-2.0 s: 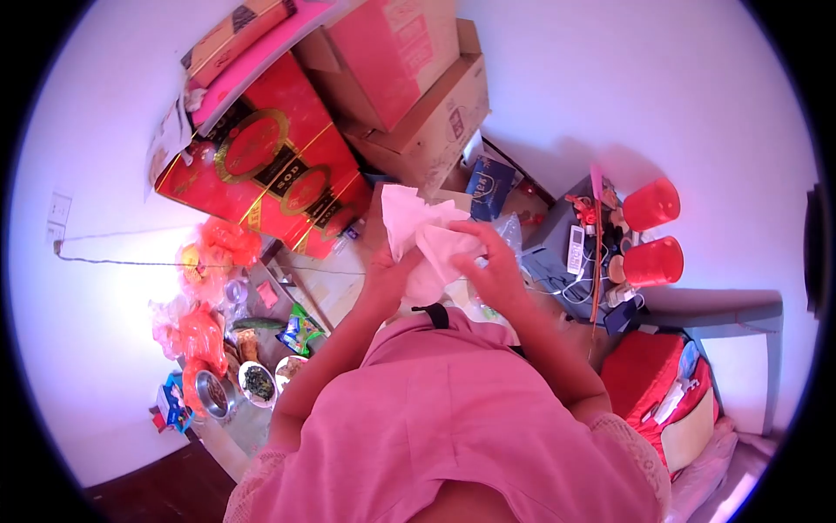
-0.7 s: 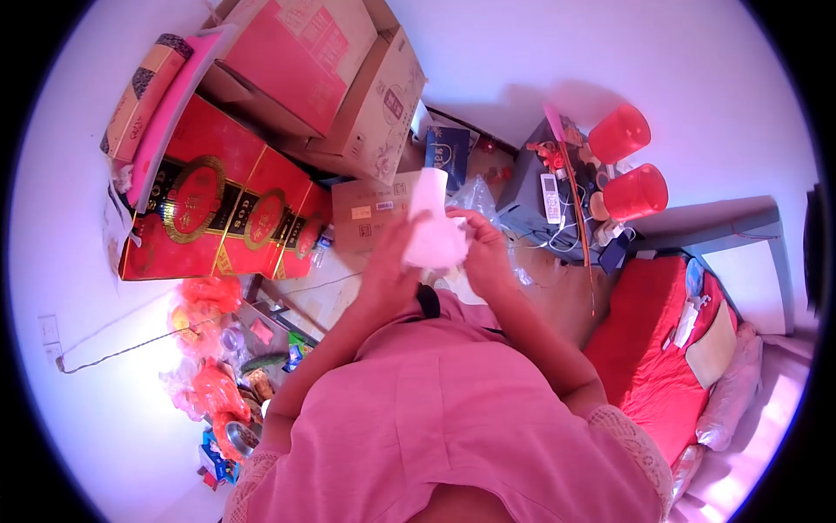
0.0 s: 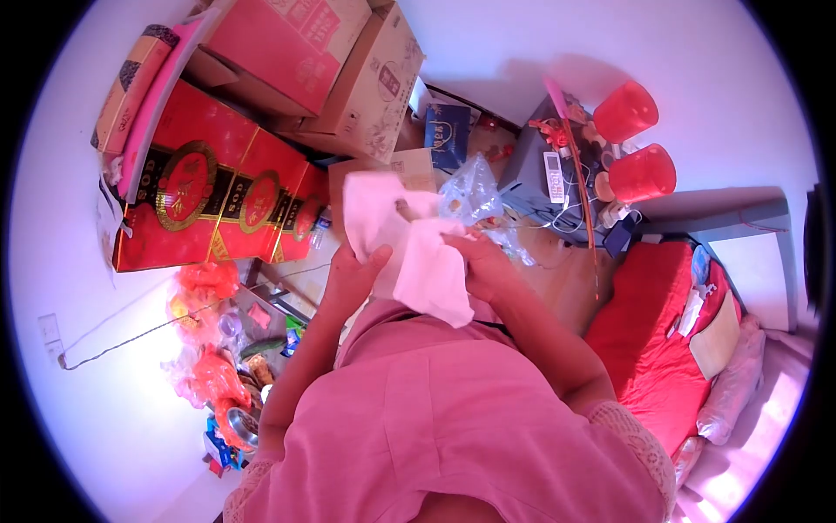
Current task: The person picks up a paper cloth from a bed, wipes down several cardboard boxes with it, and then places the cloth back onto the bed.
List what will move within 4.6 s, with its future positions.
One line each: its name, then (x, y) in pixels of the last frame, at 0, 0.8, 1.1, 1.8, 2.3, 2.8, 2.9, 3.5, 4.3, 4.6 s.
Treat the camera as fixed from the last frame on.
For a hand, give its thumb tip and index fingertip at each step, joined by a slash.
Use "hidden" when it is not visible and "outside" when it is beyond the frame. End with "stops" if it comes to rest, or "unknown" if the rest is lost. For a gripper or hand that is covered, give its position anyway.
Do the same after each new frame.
white paper cloth: (408, 246) (420, 204) (427, 196) (432, 235) (457, 210) (454, 198) (447, 193) (435, 211) (443, 217) (454, 216)
left hand: (388, 249)/(382, 228) (358, 189)/(369, 174) (398, 191)/(400, 172) (414, 248)/(417, 216) (400, 225)/(417, 201) (408, 209)/(400, 188) (404, 193)/(388, 164) (405, 218)/(411, 199) (402, 223)/(399, 194) (403, 215)/(398, 187)
right hand: (446, 237)/(434, 228) (493, 216)/(481, 209) (486, 219)/(472, 202) (519, 219)/(513, 205) (512, 181)/(501, 161) (499, 171)/(494, 159) (508, 157)/(501, 145) (480, 177)/(466, 173) (488, 213)/(493, 205) (513, 183)/(487, 160)

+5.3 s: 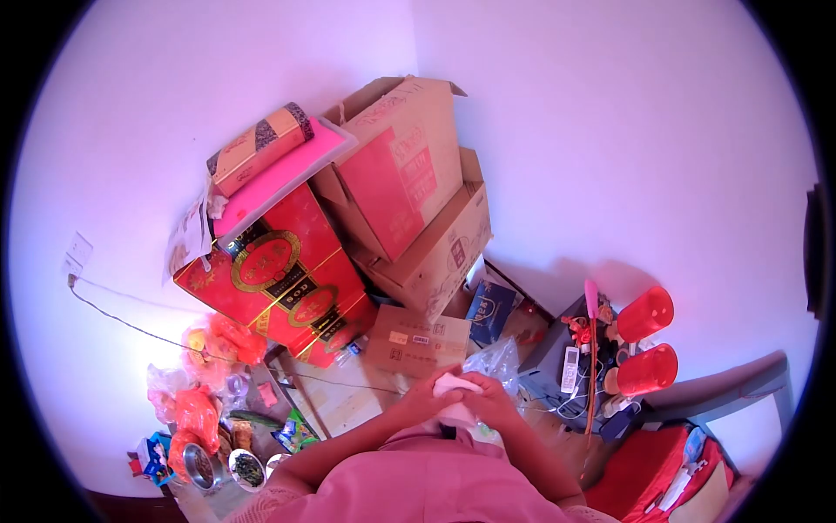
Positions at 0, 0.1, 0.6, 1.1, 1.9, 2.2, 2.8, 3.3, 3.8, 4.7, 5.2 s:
white paper cloth: (455, 395) (451, 399) (418, 369) (382, 298) (364, 124) (410, 90) (369, 136) (388, 126) (449, 96) (449, 134) (457, 157)
left hand: (457, 394)/(454, 365) (456, 398)/(457, 372) (411, 362)/(419, 342) (360, 318)/(362, 300) (366, 334)/(368, 330) (370, 331)/(373, 328) (346, 204)/(345, 189) (359, 150)/(362, 129) (359, 150)/(363, 131) (363, 149)/(369, 130) (366, 148)/(372, 131)
right hand: (459, 392)/(454, 382) (455, 393)/(448, 384) (419, 365)/(417, 356) (386, 296)/(387, 287) (372, 130)/(365, 120) (412, 99)/(408, 92) (375, 146)/(372, 129) (391, 142)/(394, 122) (444, 108)/(449, 98) (446, 143)/(451, 135) (452, 168)/(460, 157)

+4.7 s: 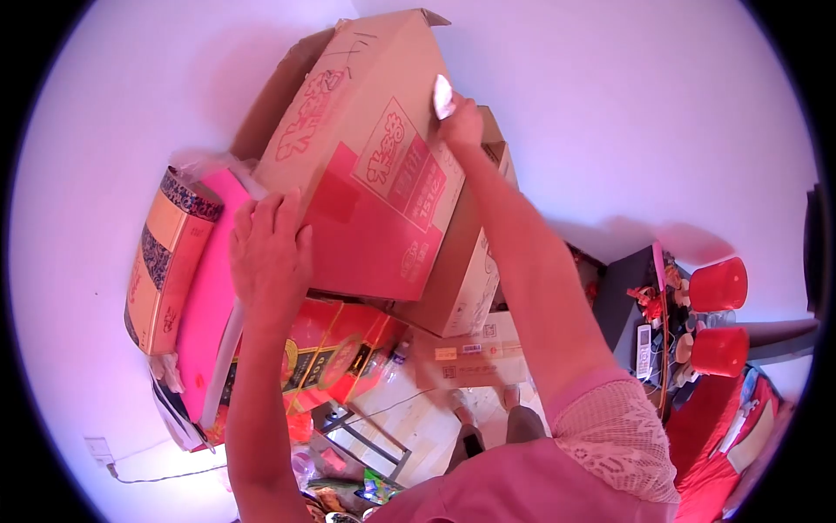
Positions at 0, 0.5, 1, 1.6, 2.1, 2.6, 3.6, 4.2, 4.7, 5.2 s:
white paper cloth: (444, 97) (462, 124) (385, 301) (449, 181) (474, 173) (457, 281) (520, 193) (512, 229) (478, 333) (453, 352)
left hand: (302, 231)/(294, 191) (307, 226)/(301, 188) (313, 225)/(308, 187) (315, 224)/(310, 188) (321, 221)/(311, 187) (313, 223)/(305, 190) (306, 219)/(286, 191) (225, 232)/(196, 210) (271, 235)/(243, 204) (407, 423)/(403, 409)
right hand: (444, 115)/(447, 97) (459, 143)/(467, 122) (388, 304)/(395, 279) (450, 202)/(459, 183) (481, 183)/(484, 179) (465, 277)/(459, 268) (526, 207)/(530, 196) (511, 244)/(518, 232) (480, 334)/(485, 320) (462, 353)/(464, 347)

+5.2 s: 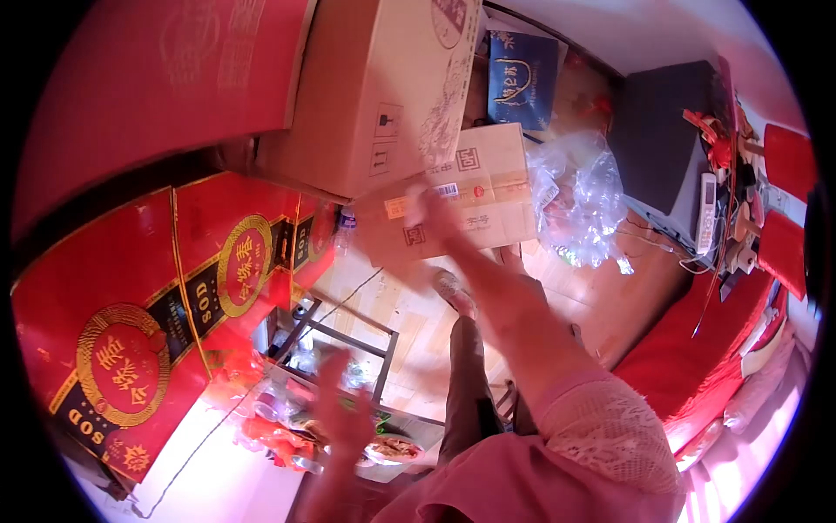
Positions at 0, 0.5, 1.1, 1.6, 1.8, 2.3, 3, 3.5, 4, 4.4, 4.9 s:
white paper cloth: (414, 204) (514, 196) (504, 166) (376, 231) (458, 237) (493, 301) (471, 419) (445, 489) (437, 487) (427, 506) (408, 508)
left hand: (339, 385)/(323, 363) (478, 416)/(473, 405) (471, 413)/(467, 405) (468, 411)/(464, 405) (468, 412)/(466, 407) (466, 431)/(466, 423) (533, 478)/(535, 470) (587, 468)/(587, 461) (588, 478)/(587, 471) (580, 475)/(581, 468) (548, 509)/(548, 504)
right hand: (429, 203)/(431, 192) (498, 206)/(512, 196) (482, 183)/(496, 165) (383, 245)/(379, 233) (469, 248)/(463, 243) (504, 296)/(488, 292) (462, 428)/(457, 408) (437, 499)/(430, 483) (431, 498)/(426, 480) (423, 514)/(419, 501) (408, 514)/(404, 503)

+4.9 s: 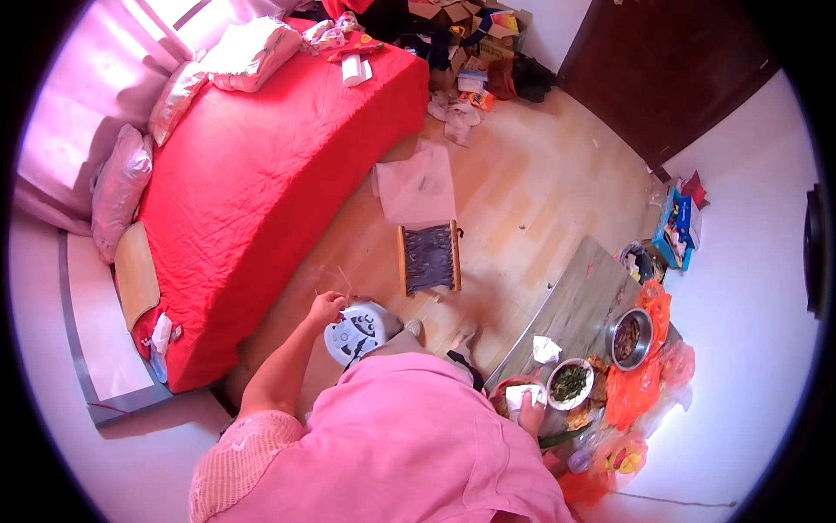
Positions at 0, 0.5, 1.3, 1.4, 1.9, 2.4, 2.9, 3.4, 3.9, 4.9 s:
white paper cloth: (524, 399) (581, 311) (592, 247) (606, 234) (614, 208) (600, 172) (566, 122) (545, 87) (490, 72) (466, 73)
left hand: (342, 300)/(345, 301) (365, 341)/(367, 342) (392, 280)/(393, 283) (428, 263)/(428, 266) (465, 209)/(462, 214) (448, 171)/(448, 176) (411, 137)/(410, 141) (438, 153)/(438, 158) (442, 218)/(444, 221) (462, 216)/(464, 218)
right hand: (530, 392)/(528, 394) (584, 301)/(583, 312) (596, 237)/(599, 242) (609, 225)/(611, 230) (614, 200)/(615, 207) (600, 164)/(601, 169) (564, 115)/(566, 122) (541, 81)/(540, 87) (484, 68)/(486, 74) (463, 68)/(462, 73)

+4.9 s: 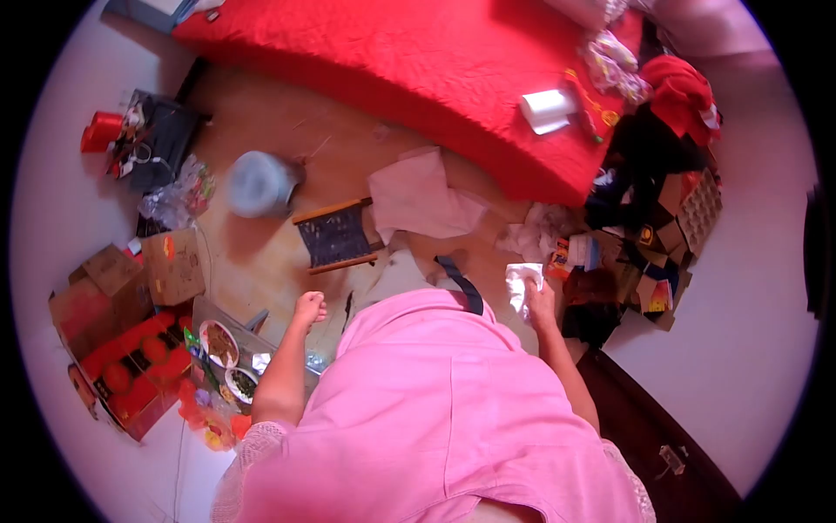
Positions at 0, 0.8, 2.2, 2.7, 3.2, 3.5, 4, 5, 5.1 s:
white paper cloth: (522, 285) (550, 340) (581, 236) (590, 236) (566, 163) (564, 145) (565, 130) stops
left hand: (322, 294)/(325, 295) (403, 247)/(405, 249) (600, 229)/(592, 224) (606, 224)/(607, 219) (578, 151)/(582, 148) (574, 131)/(580, 132) (576, 118)/(579, 117) (549, 154)/(546, 147) (554, 169)/(548, 163)
right hand: (529, 280)/(524, 278) (559, 339)/(555, 338) (595, 235)/(593, 232) (599, 244)/(591, 248) (568, 293)/(562, 293) (549, 290)/(545, 291) (559, 286)/(554, 287) (547, 333)/(541, 334) (550, 348)/(544, 348)

